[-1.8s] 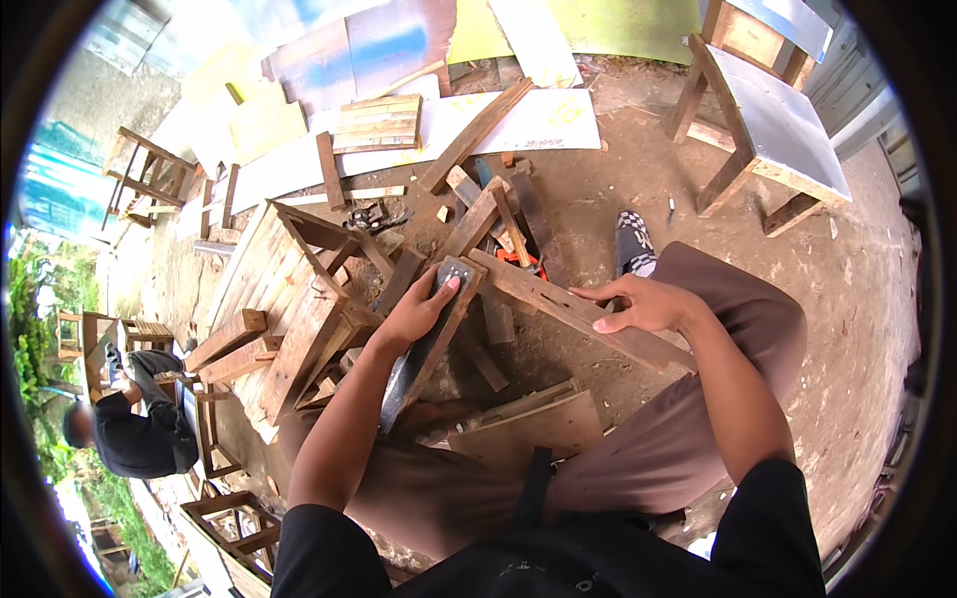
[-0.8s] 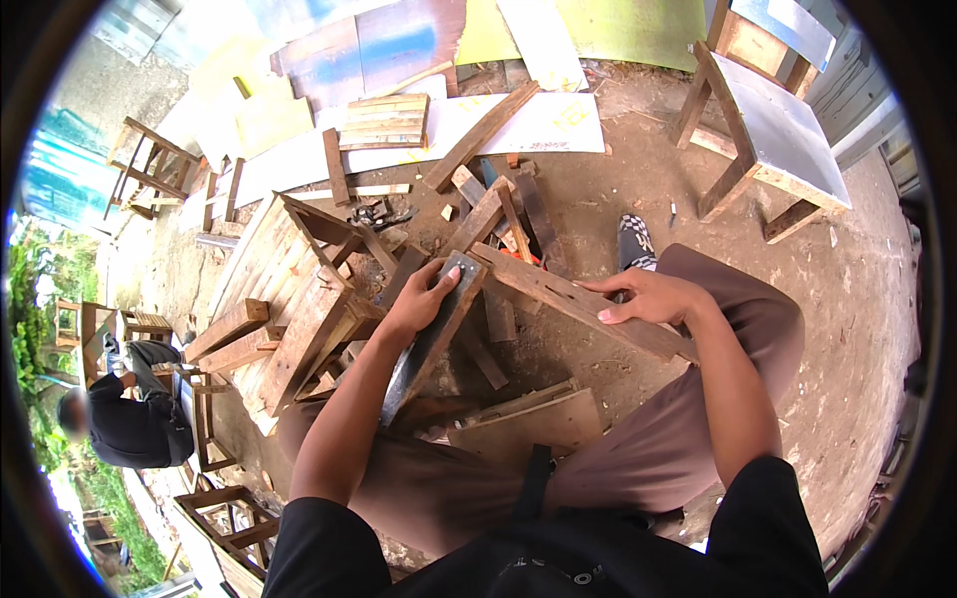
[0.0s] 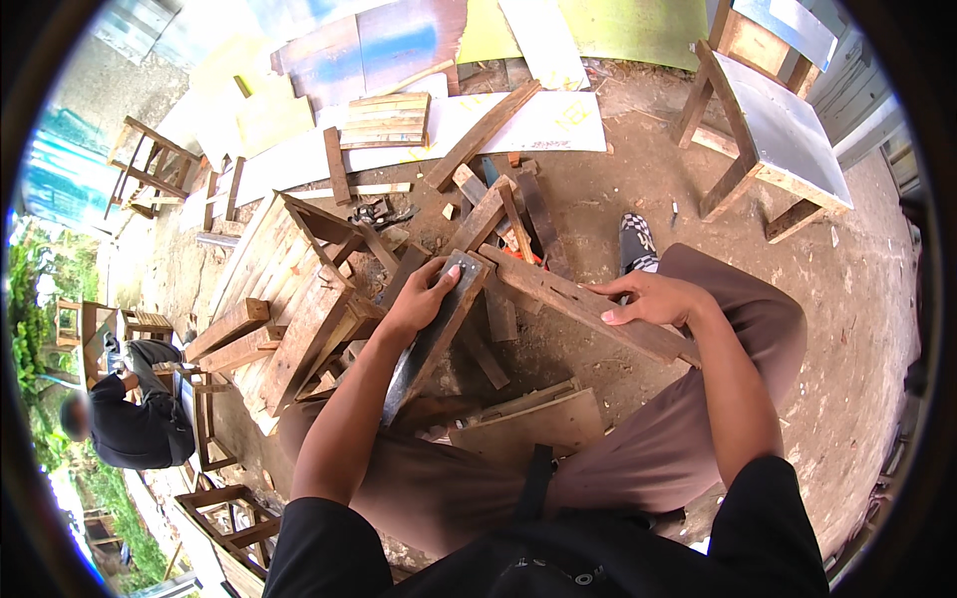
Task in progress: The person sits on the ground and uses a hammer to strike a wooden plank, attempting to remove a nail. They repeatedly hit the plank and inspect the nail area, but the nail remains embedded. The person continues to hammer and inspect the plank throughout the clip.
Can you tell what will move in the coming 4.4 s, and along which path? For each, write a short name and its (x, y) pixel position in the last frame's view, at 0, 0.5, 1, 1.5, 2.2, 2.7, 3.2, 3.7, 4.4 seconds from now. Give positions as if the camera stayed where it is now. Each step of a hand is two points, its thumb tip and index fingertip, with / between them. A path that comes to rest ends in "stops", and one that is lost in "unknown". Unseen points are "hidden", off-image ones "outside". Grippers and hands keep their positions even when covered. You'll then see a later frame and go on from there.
wooden frame with grey metal-faced rail: (431, 336) (430, 336) (432, 335) (429, 335) (426, 339) (442, 338) (459, 284) (388, 354) (417, 287)
notched wooden plank with white patch: (585, 305) (583, 304) (583, 308) (588, 309) (571, 302) (572, 291) (571, 208) (562, 225) (575, 236)
left hand: (458, 267)/(459, 263) (457, 266)/(458, 262) (457, 266)/(457, 260) (457, 264)/(456, 259) (451, 266)/(446, 265) (454, 260)/(457, 263) (485, 287)/(443, 254) (447, 303)/(418, 263) (434, 307)/(410, 259)
right hand: (600, 323)/(582, 289) (597, 324)/(579, 287) (597, 329)/(574, 292) (593, 324)/(573, 290) (593, 311)/(572, 279) (605, 301)/(582, 271) (607, 225)/(590, 189) (572, 238)/(581, 217) (581, 272)/(597, 251)

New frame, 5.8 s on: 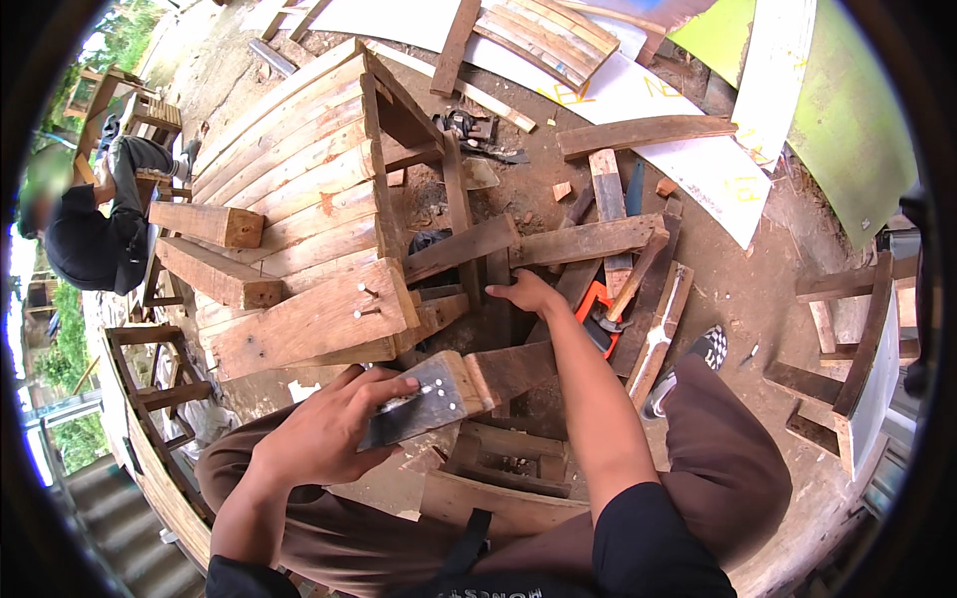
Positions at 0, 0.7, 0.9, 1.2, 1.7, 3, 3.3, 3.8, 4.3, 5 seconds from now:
wooden frame with grey metal-faced rail: (419, 404) (436, 408) (432, 425) (444, 432) (424, 401) (466, 319) (484, 303) (595, 353) (432, 376) (432, 376)
dark wooden beam with protruding nail: (650, 284) (650, 284) (650, 284) (650, 284) (650, 284) (659, 301) (719, 274) (762, 395) (541, 524) (165, 444)
short dark wooden board: (574, 284) (574, 284) (574, 284) (549, 323) (546, 312) (551, 319) stops
left hand: (393, 447)/(416, 380) (406, 453)/(439, 393) (404, 470)/(436, 413) (415, 472)/(460, 422) (404, 448)/(436, 385) (464, 398)/(492, 321) (479, 417)/(500, 344) (553, 472)/(572, 400) (554, 514)/(538, 416) (208, 399)/(199, 331)
right hand: (484, 292)/(500, 278) (510, 288)/(510, 287) (509, 310)/(509, 315) (569, 289)/(576, 290) (556, 267)/(578, 264) (666, 253)/(702, 251) (749, 236)/(781, 238) (885, 393)/(855, 305) (724, 489)/(654, 387) (485, 361)/(526, 343)

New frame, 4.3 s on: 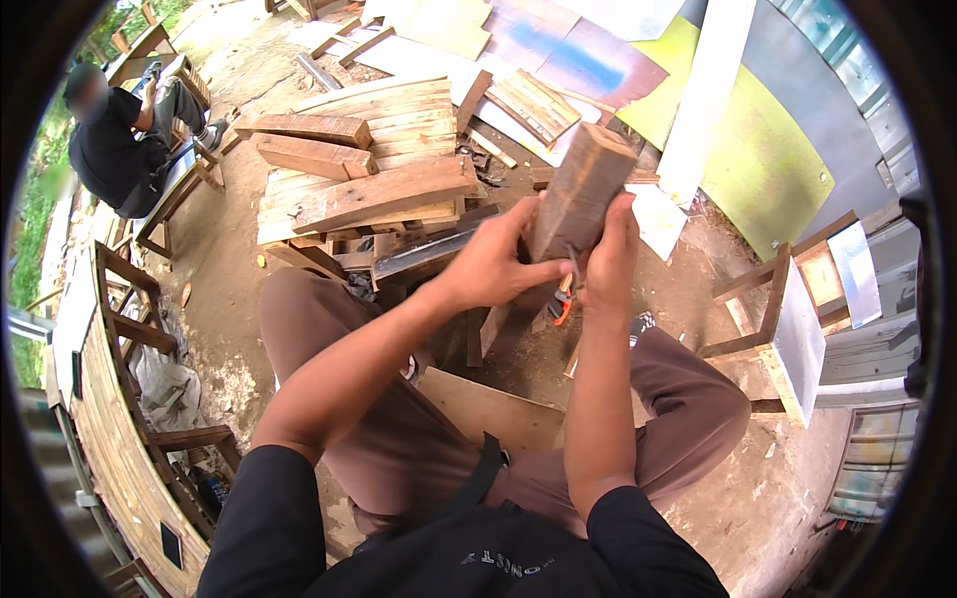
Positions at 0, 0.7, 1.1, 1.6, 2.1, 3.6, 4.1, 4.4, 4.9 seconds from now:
dark wooden beam with protruding nail: (565, 217) (383, 132) (356, 136) (420, 135) (461, 126) (498, 305) (506, 320) (503, 318) (496, 312)
plain brown wooden beam: (474, 341) (474, 341) (479, 317) (531, 323) (789, 253) (548, 312) (577, 326) (560, 336) (560, 336)
left hand: (564, 263)/(549, 206) (390, 150)/(375, 136) (369, 150)/(356, 139) (434, 123)/(419, 106) (470, 135)/(453, 105) (494, 333)/(484, 297) (493, 349)/(493, 312) stops
right hand: (635, 192)/(595, 177) (458, 334)/(491, 327) (468, 331)/(492, 325) (538, 339)/(547, 321) (745, 357)/(742, 304) (549, 332)/(563, 316) (593, 315)/(595, 320) (589, 280)/(587, 277) (573, 270)/(573, 273)

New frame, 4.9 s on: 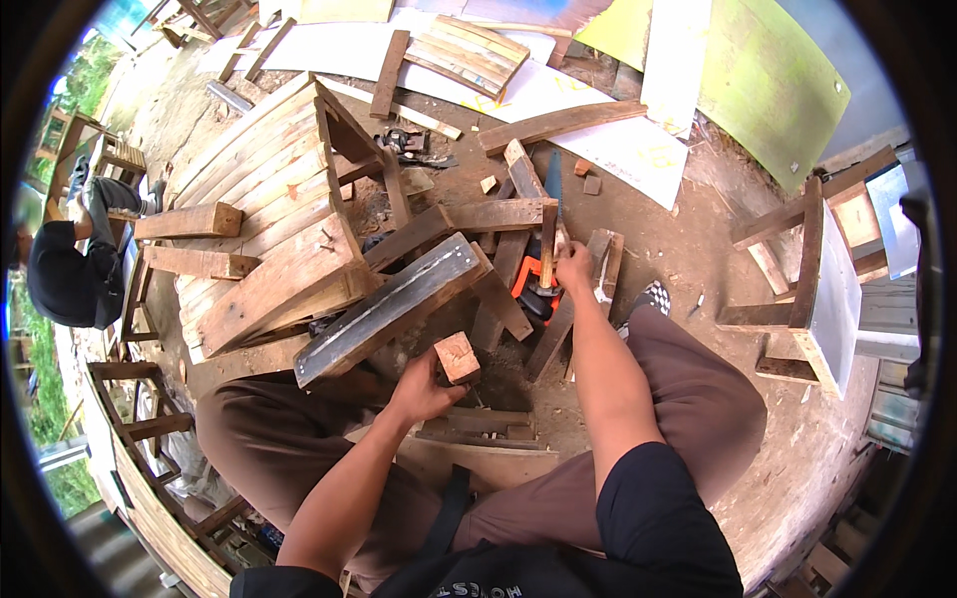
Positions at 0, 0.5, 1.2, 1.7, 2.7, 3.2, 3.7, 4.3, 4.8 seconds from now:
dark wooden beam with protruding nail: (458, 362) (471, 362) (462, 352) (501, 337) (512, 394) stops
light weathered beam with white paint: (532, 187) (537, 200) (551, 191) (620, 140) (377, 293) (372, 309) (369, 314) stops
left hand: (463, 387)/(456, 351) (473, 385)/(463, 341) (468, 381)/(454, 330) (496, 365)/(483, 323) (316, 397)/(328, 390) (311, 361)/(298, 346) (305, 367)/(296, 351) stops
right hand: (560, 246)/(561, 247) (571, 238)/(588, 227) (587, 202)/(604, 200) (757, 181)/(754, 154) (459, 203)/(446, 180) (481, 229)/(472, 184) (478, 235)/(468, 188) (482, 233)/(475, 189) (484, 232)/(470, 198)

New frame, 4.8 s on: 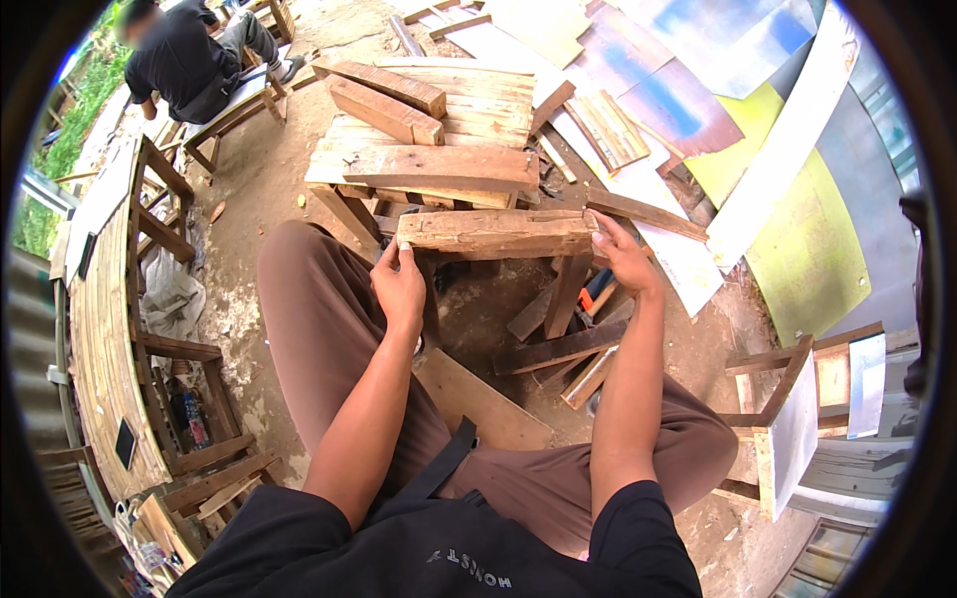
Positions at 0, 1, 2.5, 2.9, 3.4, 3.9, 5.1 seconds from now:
dark wooden beam with protruding nail: (559, 350) (559, 350) (559, 350) (559, 350) (559, 350) (559, 350) (603, 341)
light weathered beam with white paint: (496, 233) (500, 233) (498, 233) (498, 234) (499, 234) (502, 232) (670, 288)
left hand: (403, 243)/(399, 234) (365, 244)/(401, 236) (375, 238)/(405, 234) (376, 237)/(407, 231) (377, 235)/(406, 233) (407, 240)/(401, 232) (587, 359)/(589, 325)
right hand: (593, 234)/(590, 212) (598, 232)/(594, 213) (597, 233)/(594, 214) (597, 234)/(594, 214) (597, 234)/(594, 214) (599, 227)/(596, 212) (747, 311)/(740, 308)

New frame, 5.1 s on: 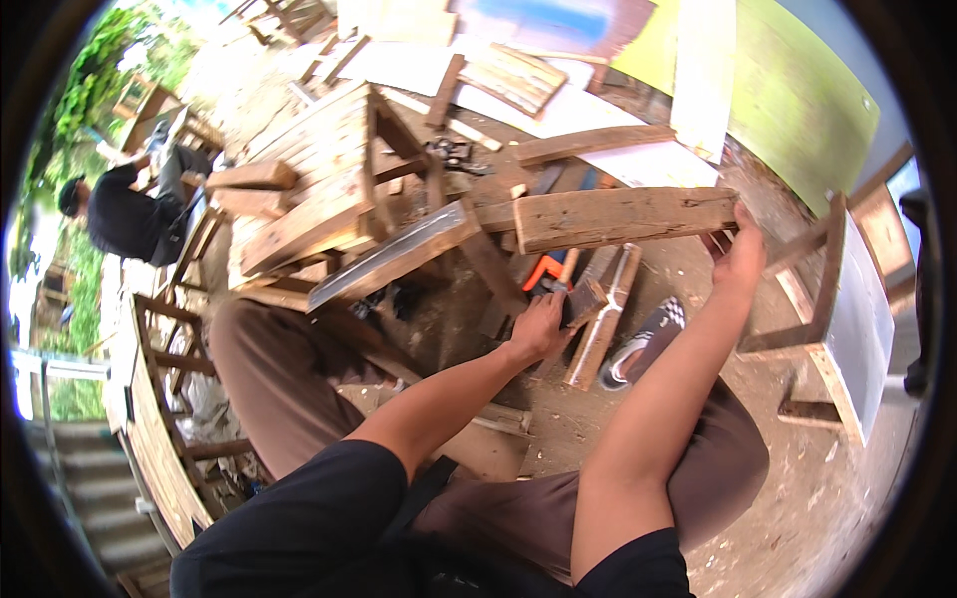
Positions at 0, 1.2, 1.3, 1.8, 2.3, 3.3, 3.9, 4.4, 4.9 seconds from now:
dark wooden beam with protruding nail: (574, 311) (411, 331) (413, 328) (412, 322) (400, 336) (401, 346) (396, 352) stops
light weathered beam with white paint: (628, 215) (449, 267) (449, 264) (461, 253) (442, 270) (442, 284) stops
left hand: (572, 333)/(561, 295) (415, 352)/(395, 318) (413, 349)/(395, 313) (413, 342)/(394, 305) (398, 352)/(385, 322) (400, 361)/(382, 324) (395, 367)/(379, 331) (398, 367)/(384, 330) (399, 370)/(387, 331)
right hand: (736, 200)/(730, 200) (524, 218)/(531, 215) (523, 215)/(529, 212) (528, 191)/(535, 190) (516, 215)/(516, 209) (518, 230)/(520, 221) (513, 231)/(512, 222) (517, 237)/(518, 228) (520, 235)/(522, 222)

